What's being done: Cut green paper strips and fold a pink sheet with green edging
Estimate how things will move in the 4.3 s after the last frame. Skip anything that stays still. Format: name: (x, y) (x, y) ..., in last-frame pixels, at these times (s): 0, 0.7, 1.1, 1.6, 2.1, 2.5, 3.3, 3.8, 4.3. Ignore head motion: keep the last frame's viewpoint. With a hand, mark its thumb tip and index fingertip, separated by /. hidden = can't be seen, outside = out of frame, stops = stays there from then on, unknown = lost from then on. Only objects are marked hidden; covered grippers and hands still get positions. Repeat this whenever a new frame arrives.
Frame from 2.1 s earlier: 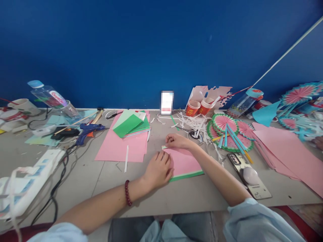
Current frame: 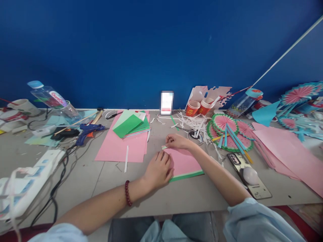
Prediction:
right hand: (166, 146)/(167, 144) (164, 147)/(164, 147) (164, 148)/(164, 148) (164, 144)/(165, 143) (165, 137)/(167, 136) (165, 145)/(164, 144) stops

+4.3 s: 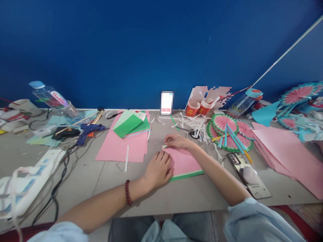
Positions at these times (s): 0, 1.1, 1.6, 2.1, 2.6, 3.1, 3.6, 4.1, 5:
pink paper sheet with green edging: (183, 163) (181, 177) (181, 177) (182, 177) (189, 166) stops
left hand: (172, 169)/(172, 157) (165, 147)/(164, 148) (163, 145)/(162, 150) (169, 159)/(173, 155) (178, 177)/(178, 161) stops
right hand: (165, 145)/(165, 143) (169, 145)/(165, 144) (166, 145)/(166, 145) (172, 139)/(172, 140) (172, 146)/(173, 148) (171, 149)/(174, 152) stops

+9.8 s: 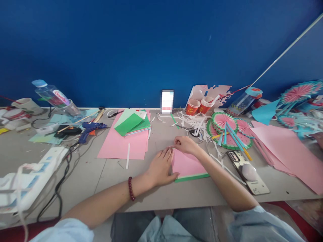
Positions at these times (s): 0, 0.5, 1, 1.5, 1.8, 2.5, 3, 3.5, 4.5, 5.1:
left hand: (178, 174)/(174, 152) (178, 172)/(175, 153) (177, 173)/(177, 153) (174, 166)/(175, 153) stops
right hand: (173, 145)/(175, 146) (174, 145)/(176, 146) (175, 146)/(176, 146) (175, 146)/(176, 146) (175, 145)/(176, 146) (178, 146)/(179, 147) (181, 145)/(180, 147) stops

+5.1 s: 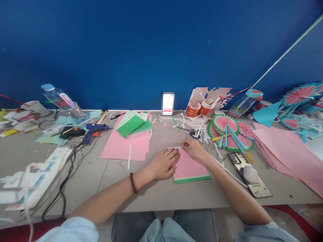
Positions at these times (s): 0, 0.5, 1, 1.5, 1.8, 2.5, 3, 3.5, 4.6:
right hand: (183, 146)/(182, 147) (182, 147)/(182, 147) (183, 146)/(182, 148) (183, 147)/(182, 147) (183, 147)/(182, 148) (183, 147)/(182, 148) (183, 146)/(184, 147) (186, 146)/(187, 147) (193, 146)/(191, 147)

